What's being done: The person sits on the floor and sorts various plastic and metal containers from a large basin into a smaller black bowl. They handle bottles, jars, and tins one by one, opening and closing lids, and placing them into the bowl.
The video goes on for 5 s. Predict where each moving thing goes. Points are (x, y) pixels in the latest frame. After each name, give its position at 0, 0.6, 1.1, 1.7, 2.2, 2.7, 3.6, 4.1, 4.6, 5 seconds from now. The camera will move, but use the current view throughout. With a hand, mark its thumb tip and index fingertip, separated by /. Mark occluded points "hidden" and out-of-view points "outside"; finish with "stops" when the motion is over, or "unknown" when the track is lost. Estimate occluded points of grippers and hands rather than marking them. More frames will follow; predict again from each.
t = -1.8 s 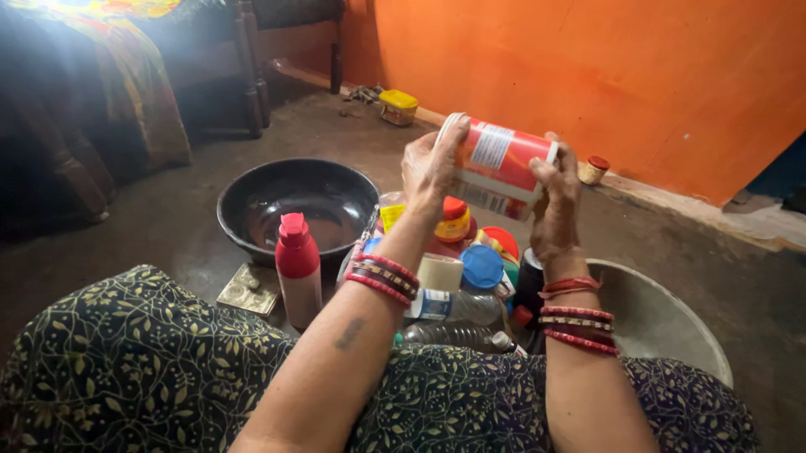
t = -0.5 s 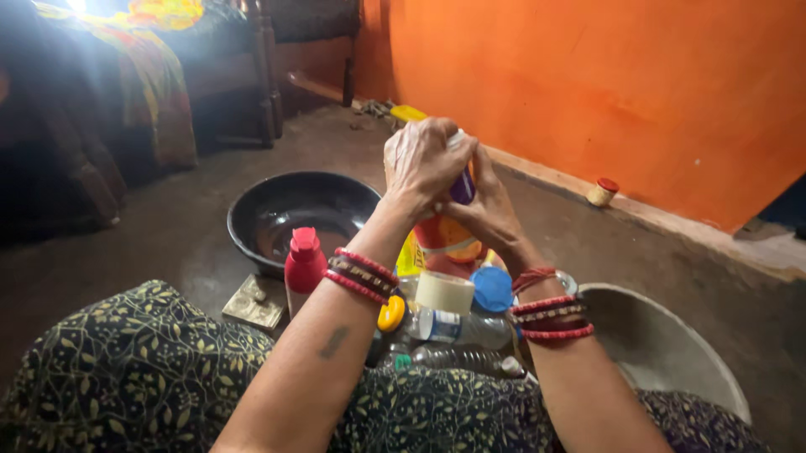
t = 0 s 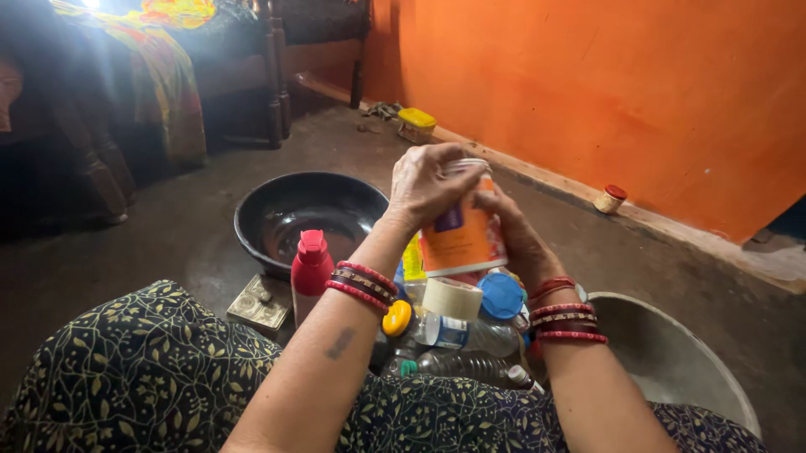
orange and white plastic tub: (461, 224) (431, 220) (380, 184) (323, 168) (331, 187) (334, 198) (317, 213) stops
left hand: (483, 169)/(467, 162) (459, 160)/(443, 154) (404, 135)/(389, 141) (379, 153)/(377, 138) (370, 179)/(339, 173) (351, 173)/(342, 185) (357, 174)/(366, 190) (403, 167)/(414, 173) (454, 190)/(463, 205) (459, 201)/(454, 206)
right hand: (483, 200)/(463, 181) (454, 184)/(438, 173) (408, 166)/(395, 149) (371, 164)/(376, 170) (351, 194)/(358, 199) (349, 202)/(348, 210) (361, 190)/(352, 196) (408, 178)/(402, 180) (459, 227)/(471, 201) (453, 252)/(479, 212)

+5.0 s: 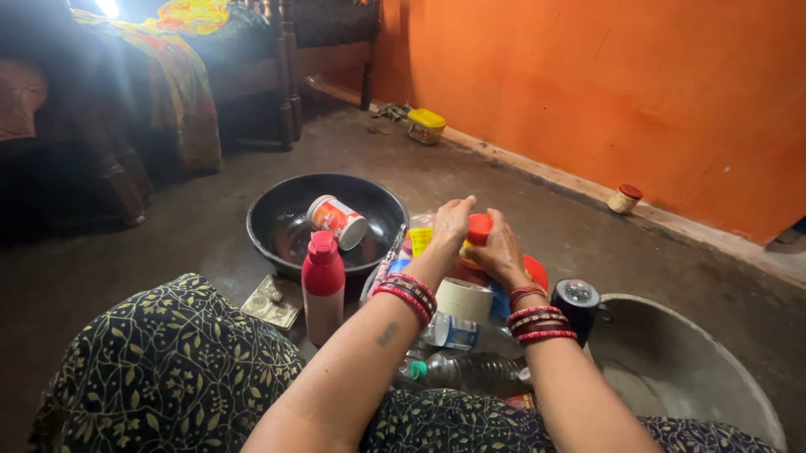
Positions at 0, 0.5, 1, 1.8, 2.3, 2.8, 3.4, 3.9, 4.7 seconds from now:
small yellow jar with red lid: (476, 239) (487, 200) (469, 184) (407, 178) (394, 186) (381, 199) (347, 232) stops
left hand: (471, 198)/(466, 203) (470, 194)/(469, 191) (453, 173)/(446, 170) (387, 162)/(392, 166) (374, 169)/(379, 170) (368, 179)/(362, 189) (364, 190)/(371, 200) (380, 183)/(392, 191) (438, 226)/(414, 213)
right hand: (465, 249)/(491, 209) (469, 208)/(507, 180) (479, 171)/(483, 163) (415, 163)/(413, 164) (396, 173)/(397, 171) (382, 184)/(381, 185) (378, 190)/(379, 204) (393, 175)/(385, 185) (455, 171)/(443, 176)

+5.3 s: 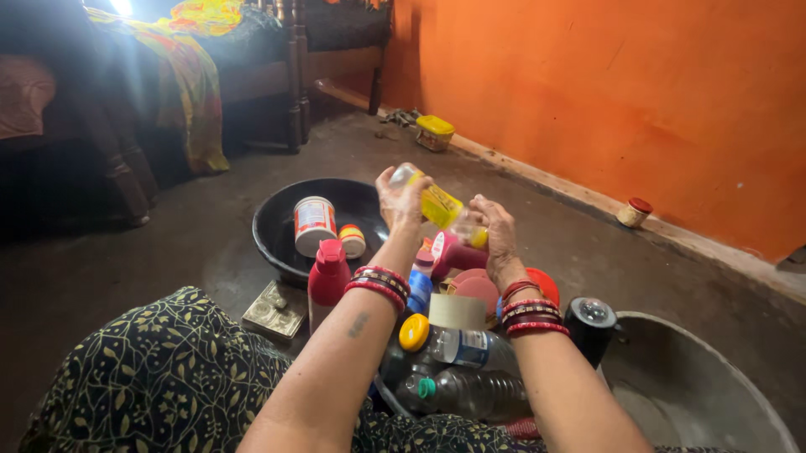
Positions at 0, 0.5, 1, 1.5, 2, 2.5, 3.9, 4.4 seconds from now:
clear bottle with yellow label and cap: (438, 205) (475, 203) (519, 213) (578, 235) (670, 284) (747, 348) (659, 423) (659, 423)
left hand: (430, 181)/(393, 169) (452, 187)/(427, 195) (493, 207)/(484, 221) (537, 230)/(539, 232) (619, 254)/(615, 259) (692, 308)/(681, 315) (549, 238)/(546, 242) (476, 233)/(476, 233)
right hand: (481, 201)/(473, 206) (508, 191)/(506, 186) (519, 196)/(498, 198) (587, 221)/(569, 216) (674, 268)/(655, 260) (742, 330)/(723, 324) (573, 233)/(562, 234) (507, 268)/(525, 259)

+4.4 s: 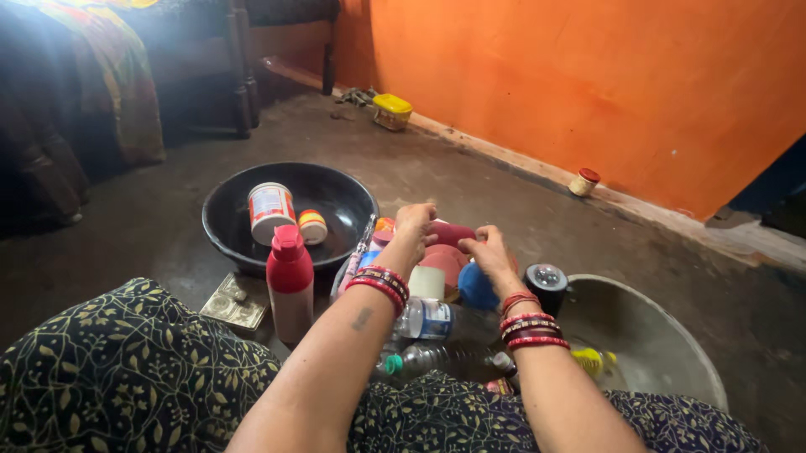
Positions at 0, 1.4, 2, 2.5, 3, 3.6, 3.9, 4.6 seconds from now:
blue plastic lid: (477, 284) (461, 214) (476, 208) (535, 224) (602, 260) (585, 375) stops
left hand: (433, 211)/(434, 211) (455, 204)/(463, 207) (464, 199)/(459, 182) (526, 207)/(528, 206) (595, 220)/(595, 236) (605, 220)/(606, 239) (538, 196)/(541, 219) (412, 210)/(422, 221)
right hand: (464, 243)/(481, 233) (474, 199)/(469, 190) (494, 204)/(472, 193) (552, 229)/(545, 219) (627, 276)/(604, 268) (658, 294)/(614, 276) (601, 242)/(570, 236) (430, 241)/(428, 238)

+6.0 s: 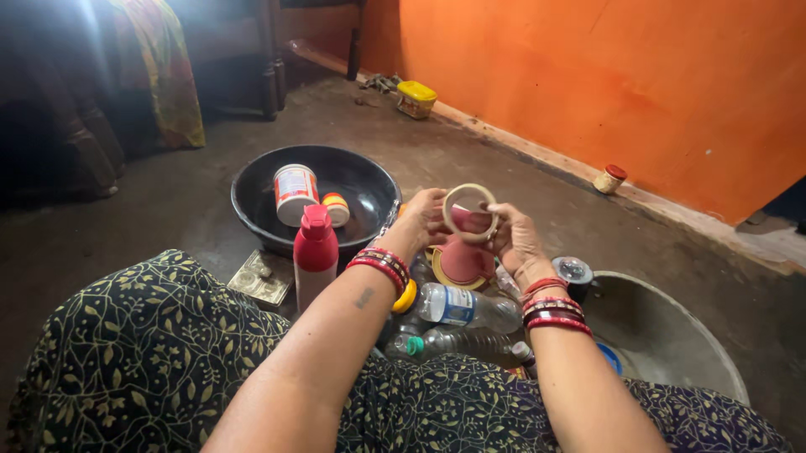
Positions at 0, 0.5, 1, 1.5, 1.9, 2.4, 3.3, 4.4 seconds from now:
roll of cream tape: (471, 213) (479, 205) (515, 200) (601, 213) (652, 272) (632, 295) (596, 337) (596, 337)
round reddish-pink container with strap: (462, 262) (462, 262) (462, 262) (462, 262) (462, 262) (462, 262) (462, 262) (451, 249)
left hand: (443, 191)/(455, 201) (457, 191)/(461, 200) (483, 179)/(493, 183) (575, 179)/(586, 191) (650, 221)/(636, 240) (636, 217)/(628, 239) (438, 190)/(448, 207) (444, 224)/(449, 233)
right hand: (495, 208)/(481, 206) (508, 194)/(489, 190) (548, 198)/(526, 191) (644, 234)/(606, 214) (696, 303)/(666, 276) (708, 335)/(669, 316) (493, 216)/(491, 217) (433, 271)/(465, 224)

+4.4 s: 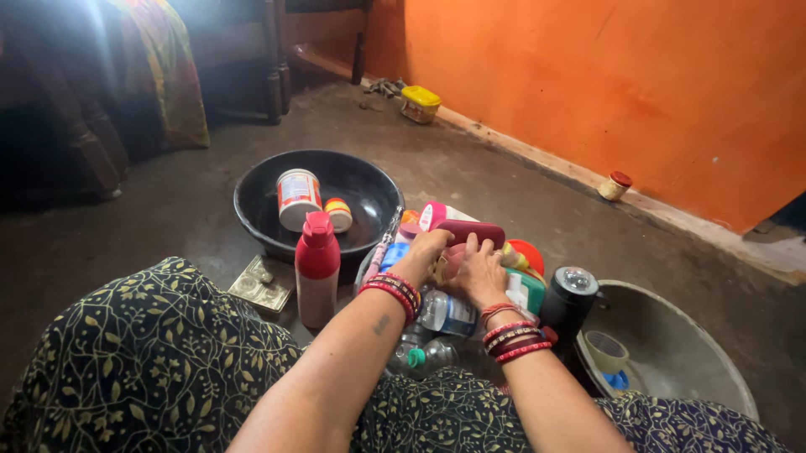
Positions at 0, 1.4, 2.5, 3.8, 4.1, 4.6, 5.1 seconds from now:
round reddish-pink container with strap: (458, 263) (482, 205) (532, 98) (443, 148) (407, 159) (395, 157) (374, 141)
left hand: (451, 234)/(455, 243) (452, 179)/(452, 197) (477, 76)/(504, 103) (409, 118)/(426, 129) (386, 135)/(384, 159) (378, 140)/(382, 154) (361, 131)/(349, 148)
right hand: (439, 283)/(472, 236) (520, 213)/(497, 228) (491, 247)/(486, 232) (437, 206)/(426, 194) (471, 194)/(468, 195) (434, 142)/(428, 145) (392, 142)/(401, 138)

